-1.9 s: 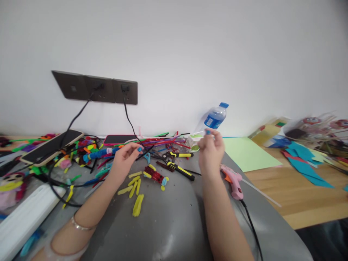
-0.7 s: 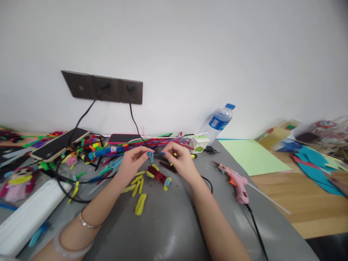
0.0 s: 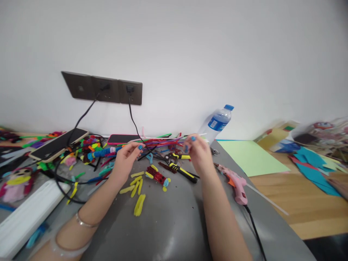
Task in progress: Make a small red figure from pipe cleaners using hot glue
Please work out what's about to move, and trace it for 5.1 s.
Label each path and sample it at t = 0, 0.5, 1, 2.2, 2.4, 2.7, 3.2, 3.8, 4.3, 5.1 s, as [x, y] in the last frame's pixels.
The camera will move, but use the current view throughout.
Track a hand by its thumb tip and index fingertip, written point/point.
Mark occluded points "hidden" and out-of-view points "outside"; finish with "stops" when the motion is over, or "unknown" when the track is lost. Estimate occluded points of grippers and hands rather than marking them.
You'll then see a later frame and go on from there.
left hand: [143, 147]/[144, 147] [153, 157]/[155, 157] [148, 153]/[151, 153] [154, 159]/[156, 162] [153, 159]/[156, 161] [152, 157]/[155, 159] [152, 158]/[155, 159] [153, 159]/[154, 160] [152, 160]/[154, 161] [150, 155]/[152, 163]
right hand: [189, 138]/[188, 143] [156, 159]/[158, 161] [185, 138]/[185, 141] [161, 156]/[158, 157] [160, 157]/[156, 157] [164, 152]/[159, 150] [163, 152]/[161, 150] [160, 157]/[159, 158] [159, 157]/[159, 159] [161, 154]/[161, 157]

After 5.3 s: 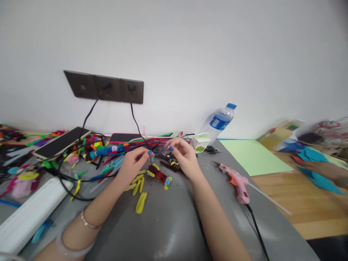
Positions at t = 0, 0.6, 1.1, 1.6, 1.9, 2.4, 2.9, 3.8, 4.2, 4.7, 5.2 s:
left hand: [150, 151]/[153, 158] [157, 160]/[156, 159] [150, 149]/[147, 152] [144, 145]/[141, 145] [141, 150]/[143, 145] [141, 148]/[142, 151] [154, 157]/[155, 156] [152, 172]/[162, 168] [146, 170]/[156, 161] unknown
right hand: [170, 147]/[170, 149] [163, 155]/[164, 157] [171, 149]/[170, 151] [197, 135]/[198, 138] [196, 135]/[197, 138] [177, 142]/[178, 144] [157, 157]/[154, 159] [136, 173]/[134, 163] [131, 173]/[130, 160] [132, 171]/[124, 162] [113, 196]/[114, 197]

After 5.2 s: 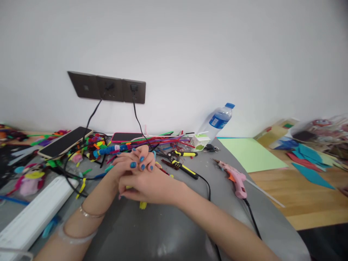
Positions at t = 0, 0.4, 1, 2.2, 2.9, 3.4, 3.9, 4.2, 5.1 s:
pink hot glue gun: [235, 177] [235, 177] [235, 177] [235, 177] [235, 177] [235, 177] [237, 176] [242, 180] [229, 166]
left hand: [137, 162]/[129, 163] [133, 157]/[135, 152] [155, 149]/[153, 150] [158, 155]/[156, 153] [157, 154]/[155, 156] [157, 156]/[155, 157] [155, 156]/[155, 157] [154, 156]/[154, 156] [156, 160]/[156, 162]
right hand: [119, 192]/[120, 193] [129, 190]/[132, 192] [164, 148]/[165, 149] [160, 153]/[159, 153] [189, 137]/[187, 137] [234, 127]/[235, 121] [233, 185]/[239, 190] [239, 184]/[241, 191] [225, 168]/[214, 172]

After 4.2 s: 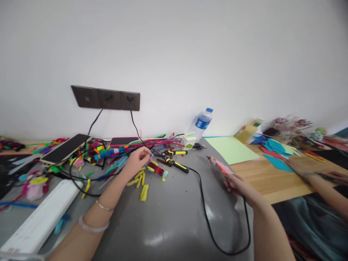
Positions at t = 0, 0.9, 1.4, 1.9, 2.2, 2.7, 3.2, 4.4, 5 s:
pink hot glue gun: [223, 169] [209, 157] [219, 164] [217, 168] stops
left hand: [151, 156]/[151, 156] [153, 159]/[153, 161] [154, 163]/[155, 164] [151, 157]/[151, 158] [149, 156]/[150, 158] [149, 155]/[150, 159] [153, 158]/[155, 160] [150, 172]/[154, 165] [149, 172]/[154, 165]
right hand: [222, 173]/[224, 179] [208, 159]/[200, 165] [217, 162]/[216, 168] [215, 172]/[221, 174] [168, 162]/[163, 155] [155, 156]/[154, 153] [159, 154]/[160, 155] [163, 169]/[162, 170] [163, 165]/[162, 166]

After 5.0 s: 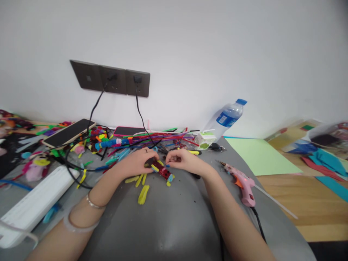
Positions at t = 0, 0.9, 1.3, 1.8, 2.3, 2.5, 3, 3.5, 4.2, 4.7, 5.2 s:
red pipe cleaner figure: [164, 173] [164, 173] [164, 173] [164, 173] [164, 173] [164, 173] [164, 173] [164, 173] [164, 173] [160, 146] [162, 147]
left hand: [152, 169]/[158, 162] [151, 169]/[157, 162] [151, 169]/[158, 162] [151, 169]/[158, 161] [151, 169]/[158, 161] [151, 169]/[158, 162] [151, 169]/[158, 161] [151, 169]/[158, 162] [151, 169]/[159, 162] [153, 154]/[153, 147] [153, 157]/[152, 149]
right hand: [168, 165]/[167, 165] [164, 167]/[166, 168] [164, 167]/[166, 168] [165, 167]/[167, 167] [165, 167]/[166, 168] [164, 167]/[166, 168] [166, 167]/[167, 167] [165, 167]/[166, 168] [165, 166]/[167, 166] [191, 129]/[191, 138] [164, 153]/[162, 149]

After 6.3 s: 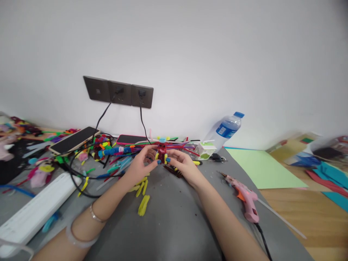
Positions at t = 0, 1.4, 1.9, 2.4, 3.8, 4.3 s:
red pipe cleaner figure: [162, 152] [131, 137] [113, 131] [115, 138] [115, 133] [119, 136]
left hand: [158, 161]/[158, 147] [131, 140]/[127, 133] [114, 136]/[113, 131] [110, 138]/[104, 133] [110, 139]/[111, 133] [112, 140]/[115, 134]
right hand: [166, 159]/[164, 154] [181, 145]/[177, 149] stops

